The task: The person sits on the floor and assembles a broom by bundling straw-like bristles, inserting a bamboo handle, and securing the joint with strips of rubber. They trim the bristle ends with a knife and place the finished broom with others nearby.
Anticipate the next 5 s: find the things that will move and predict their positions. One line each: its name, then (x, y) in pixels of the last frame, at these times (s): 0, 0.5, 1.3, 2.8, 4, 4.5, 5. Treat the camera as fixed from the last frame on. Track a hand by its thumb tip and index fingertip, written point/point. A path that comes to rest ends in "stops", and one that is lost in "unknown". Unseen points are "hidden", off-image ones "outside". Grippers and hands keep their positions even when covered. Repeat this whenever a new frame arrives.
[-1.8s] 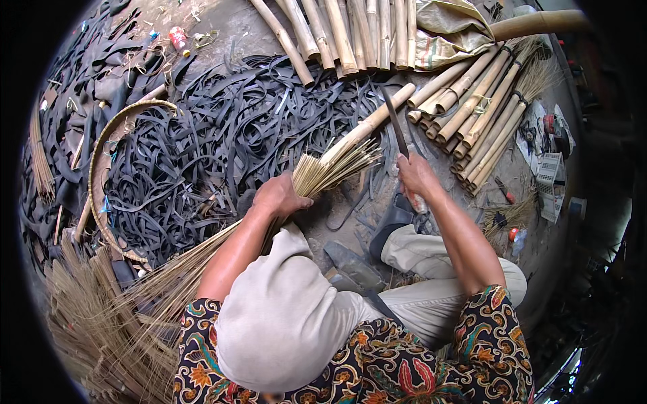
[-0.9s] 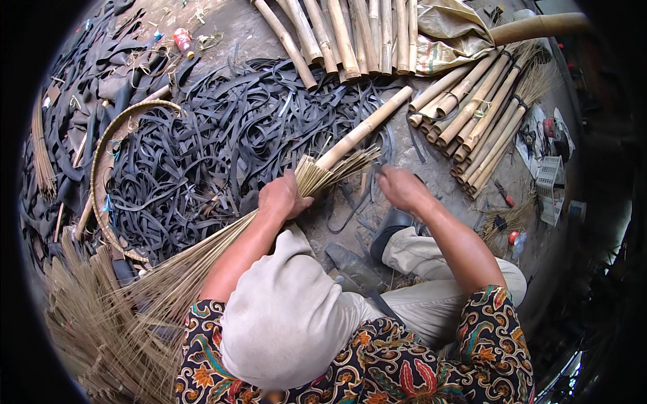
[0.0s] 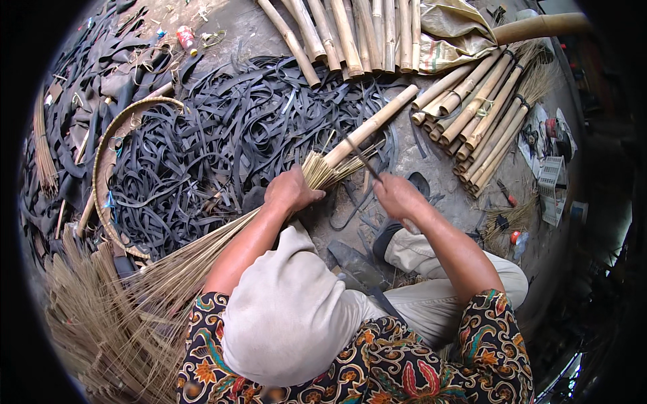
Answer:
long knife with red and white handle: (370, 170) (375, 175) (396, 158) (373, 170) (359, 188) (360, 180) (350, 188)
left hand: (322, 196)/(297, 178) (321, 197)/(297, 178) (321, 197)/(308, 186) (314, 194)/(295, 183) (318, 196)/(303, 179) (315, 193)/(293, 173) (310, 194)/(287, 173)
right hand: (375, 183)/(380, 188) (378, 179)/(385, 181) (390, 174)/(394, 184) (364, 188)/(368, 191) (360, 196)/(364, 200) (353, 196)/(357, 198) (352, 199)/(355, 201)

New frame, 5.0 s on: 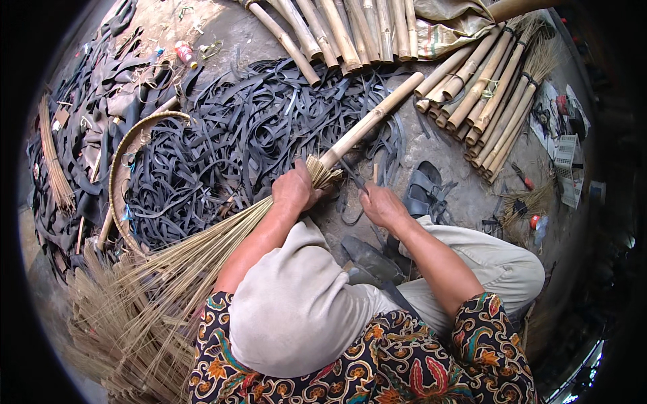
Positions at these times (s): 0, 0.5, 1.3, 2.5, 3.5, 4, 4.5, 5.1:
long knife with red and white handle: (359, 183) (347, 189) (353, 188) (356, 186) (347, 188) (344, 190) (346, 194) (350, 190)
left hand: (320, 191)/(295, 173) (320, 192)/(300, 174) (326, 194)/(316, 183) (321, 193)/(312, 184) (317, 198)/(312, 187) (317, 197)/(309, 186) (315, 194)/(307, 182) (321, 199)/(317, 192)

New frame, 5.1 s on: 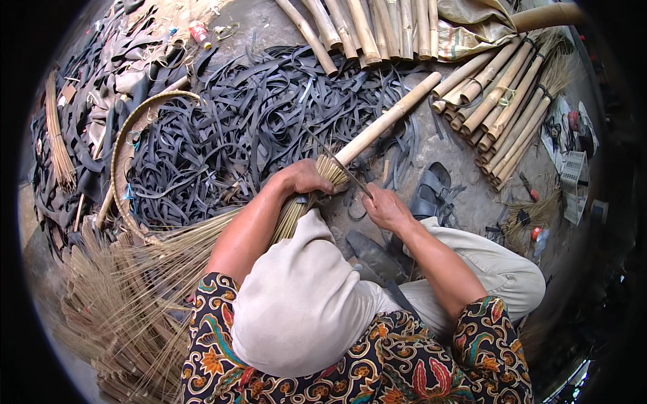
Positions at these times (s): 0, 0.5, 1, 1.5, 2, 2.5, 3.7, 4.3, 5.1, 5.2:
long knife with red and white handle: (359, 185) (359, 182) (380, 176) (389, 171) stops
black rubber strip: hidden hidden hidden hidden hidden hidden hidden (319, 110) (336, 175) (336, 174)
left hand: (329, 191)/(325, 184) (331, 189)/(319, 176) (329, 183)/(314, 174) (331, 191)/(309, 177) (326, 188)/(309, 164) (331, 188)/(320, 179) (317, 182)/(313, 176) (317, 182)/(313, 175) (323, 184)/(305, 164) (320, 185)/(300, 159)
right hand: (362, 194)/(369, 195) (360, 191)/(367, 193) (370, 186)/(380, 182) (337, 191)/(302, 152) (336, 176)/(307, 144) (340, 174)/(323, 158) (323, 114)/(322, 108) (313, 97)/(315, 98) (352, 195)/(349, 201) (354, 195)/(351, 203)

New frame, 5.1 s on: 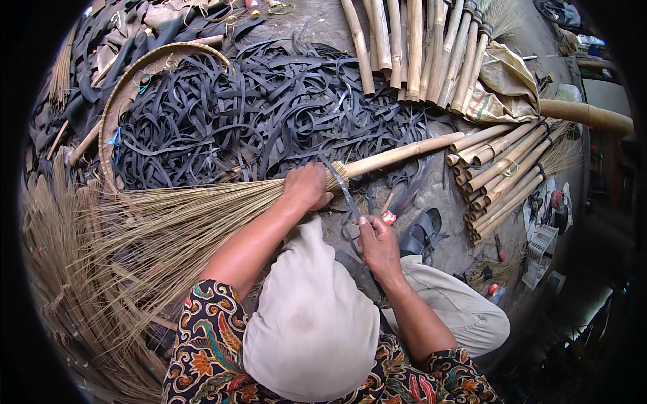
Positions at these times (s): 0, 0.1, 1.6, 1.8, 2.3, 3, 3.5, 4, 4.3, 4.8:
straw broom with bamboo handle: (334, 177) (332, 177) (333, 185) (335, 175) (333, 176) (328, 168) (345, 214) (334, 175) stops
black rubber strip: (347, 194) (349, 193) (335, 186) (334, 177) (336, 174) (332, 203) (339, 218) (336, 175) (326, 175) (334, 174)
left hand: (328, 198)/(316, 172) (326, 198)/(313, 166) (335, 210)/(333, 183) (330, 197)/(322, 167) (328, 192)/(324, 166) (325, 183)/(316, 164) (336, 240)/(339, 221) (333, 192)/(319, 177) (334, 190)/(324, 177) (322, 196)/(314, 175)
right hand: (360, 219)/(354, 223) (364, 220)/(356, 226) (352, 175)/(350, 157) (354, 167)/(358, 166) (344, 171)/(337, 185) (347, 249)/(344, 258) (346, 196)/(350, 189) (342, 157)/(339, 173) (336, 158)/(333, 174) (340, 176)/(335, 185)

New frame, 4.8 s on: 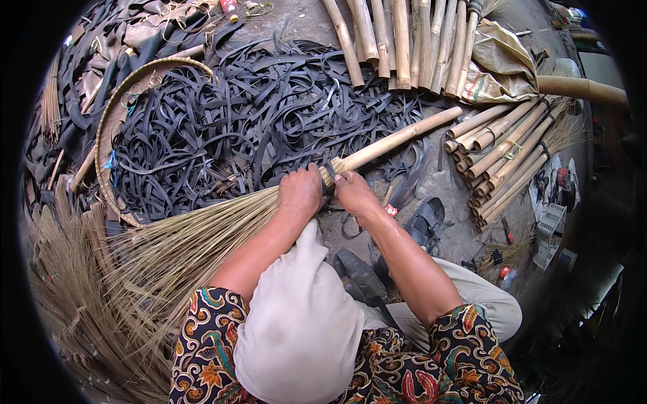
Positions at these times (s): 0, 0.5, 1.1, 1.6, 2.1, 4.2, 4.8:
straw broom with bamboo handle: (329, 175) (328, 171) (346, 208) (329, 173) (341, 175) (330, 180) (330, 173)
black rubber strip: (330, 173) (337, 188) (339, 211) (327, 174) (339, 175) (329, 180) (325, 175)
left hand: (320, 196)/(309, 175) (320, 194)/(305, 173) (338, 238)/(340, 220) (330, 194)/(317, 174) (341, 192)/(321, 174) (332, 197)/(313, 182) (328, 190)/(307, 176)
right hand: (336, 174)/(331, 183) (361, 229)/(354, 239) (339, 196)/(340, 189) (340, 146)/(331, 165) (346, 178)/(344, 191) (338, 191)/(341, 191) (327, 198)/(336, 192)

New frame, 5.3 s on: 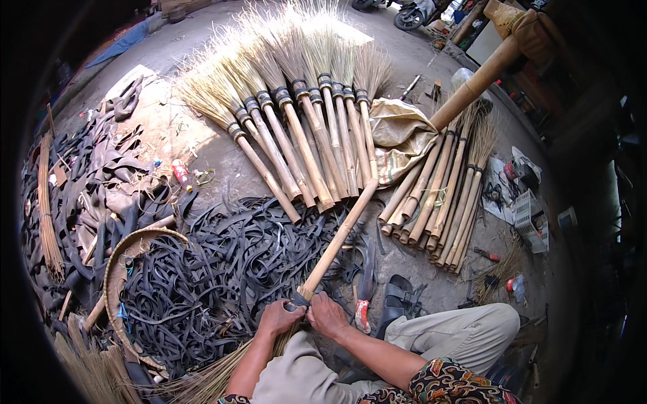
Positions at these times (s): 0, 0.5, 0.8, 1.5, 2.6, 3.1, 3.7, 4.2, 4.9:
long knife with red and white handle: (364, 290) (366, 286) (371, 289) (340, 300) (346, 286) (347, 291) (344, 282) (332, 307) (343, 299)
right hand: (309, 309)/(315, 303) (356, 308)/(374, 298) (363, 304)/(365, 304) (345, 312)/(352, 313) (346, 303)/(351, 304) (346, 301)/(352, 306) (346, 303)/(352, 307) (338, 314)/(347, 317) (338, 315)/(344, 318)

